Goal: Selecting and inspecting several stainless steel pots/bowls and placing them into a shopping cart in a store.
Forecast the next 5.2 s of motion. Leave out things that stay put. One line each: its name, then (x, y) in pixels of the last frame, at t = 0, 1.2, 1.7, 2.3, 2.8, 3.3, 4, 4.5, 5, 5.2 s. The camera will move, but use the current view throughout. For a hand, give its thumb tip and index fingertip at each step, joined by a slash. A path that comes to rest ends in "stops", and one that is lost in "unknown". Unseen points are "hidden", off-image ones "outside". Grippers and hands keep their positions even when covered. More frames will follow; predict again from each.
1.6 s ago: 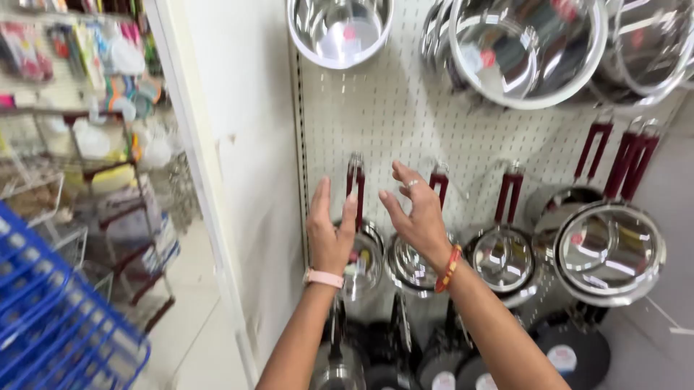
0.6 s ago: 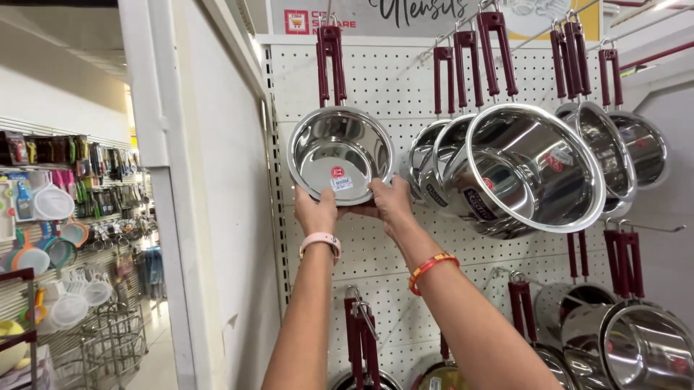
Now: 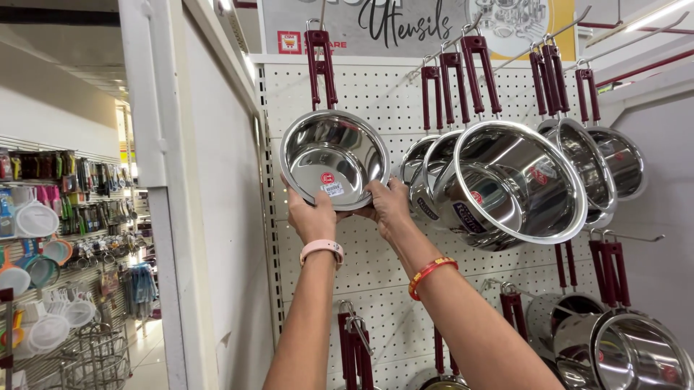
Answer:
small steel saucepan with maroon handle: (334, 160) (362, 221) outside outside outside outside outside outside hidden hidden
left hand: (320, 197)/(281, 170) (348, 274)/(325, 248) unknown
right hand: (368, 184)/(367, 181) (410, 252)/(404, 246) unknown

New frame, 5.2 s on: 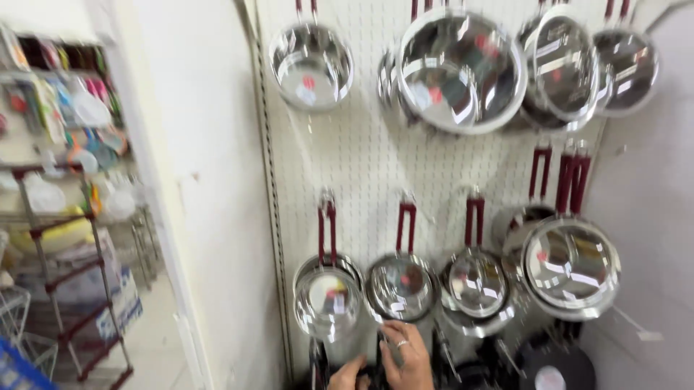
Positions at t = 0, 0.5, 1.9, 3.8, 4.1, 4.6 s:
small steel saucepan with maroon handle: (311, 67) (311, 67) (301, 36) outside outside outside
left hand: (364, 373)/(363, 354) (306, 168)/(282, 125) (300, 86)/(282, 76) unknown
right hand: (384, 345)/(384, 328) (331, 169)/(340, 135) (309, 85)/(320, 77) outside outside outside

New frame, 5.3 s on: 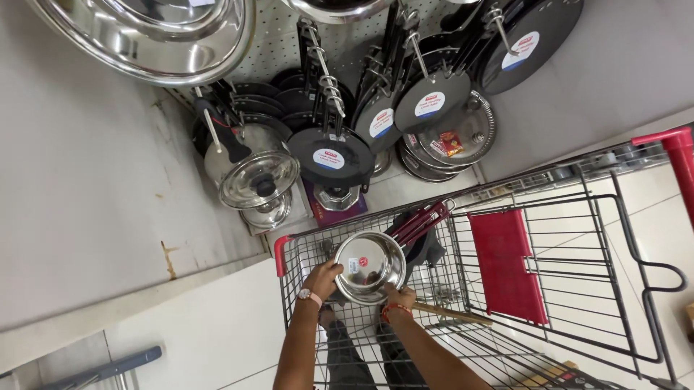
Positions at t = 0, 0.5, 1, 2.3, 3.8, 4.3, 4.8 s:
small steel saucepan with maroon handle: (369, 268) (361, 260) (353, 258) stops
large steel saucepan with maroon handle: hidden hidden hidden hidden (568, 206) (466, 268) (450, 276)
left hand: (331, 280)/(341, 271) (327, 283)/(342, 256) (332, 265)/(333, 250) unknown
right hand: (387, 283)/(390, 291) (378, 271)/(384, 283) (394, 253)/(403, 252) unknown

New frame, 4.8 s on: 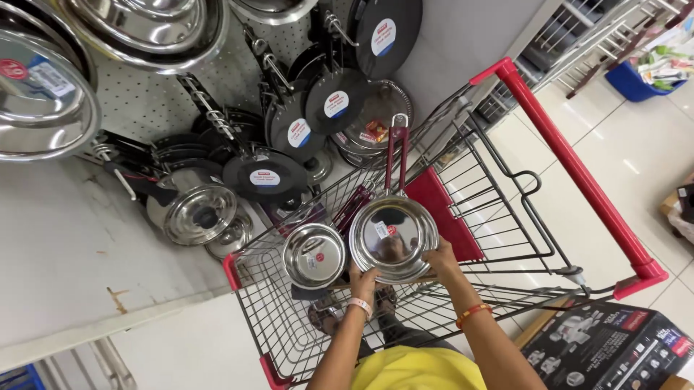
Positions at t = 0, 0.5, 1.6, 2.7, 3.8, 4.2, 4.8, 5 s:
large steel saucepan with maroon handle: (393, 239) (390, 253) (382, 255) hidden hidden hidden hidden hidden
left hand: (378, 268)/(369, 250) (375, 275)/(365, 256) (373, 272)/(362, 257) (331, 165)/(322, 154) unknown
right hand: (421, 255)/(421, 238) (414, 264)/(414, 253) (405, 270)/(405, 261) (363, 140)/(370, 127) unknown

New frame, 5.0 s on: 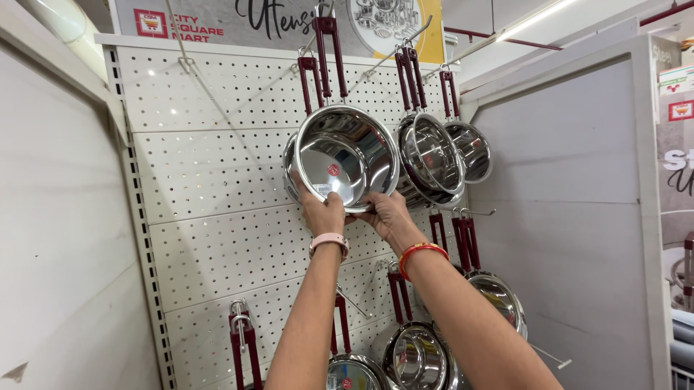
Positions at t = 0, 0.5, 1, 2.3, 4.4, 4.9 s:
medium steel saucepan with maroon handle: (346, 158) (355, 155) (431, 291) outside hidden hidden
left hand: (332, 199)/(288, 170) (331, 204)/(288, 172) (392, 342)/(376, 303) outside outside (339, 258)/(315, 259)
right hand: (365, 195)/(366, 193) (379, 194)/(382, 187) (471, 311)/(469, 303) outside outside (367, 264)/(367, 260)

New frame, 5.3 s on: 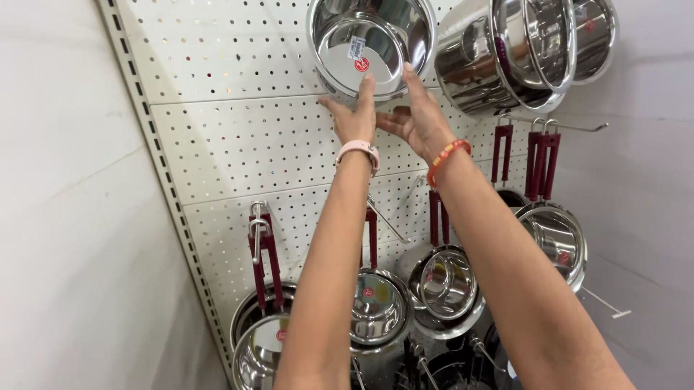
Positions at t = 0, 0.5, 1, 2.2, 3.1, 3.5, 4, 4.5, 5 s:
medium steel saucepan with maroon handle: (371, 43) (369, 38) outside outside outside outside outside outside outside
left hand: (372, 78)/(318, 99) (369, 82)/(306, 69) (378, 41)/(297, 8) outside outside outside outside outside outside
right hand: (410, 64)/(393, 80) (399, 76)/(404, 66) (421, 38)/(428, 31) outside outside outside outside outside outside

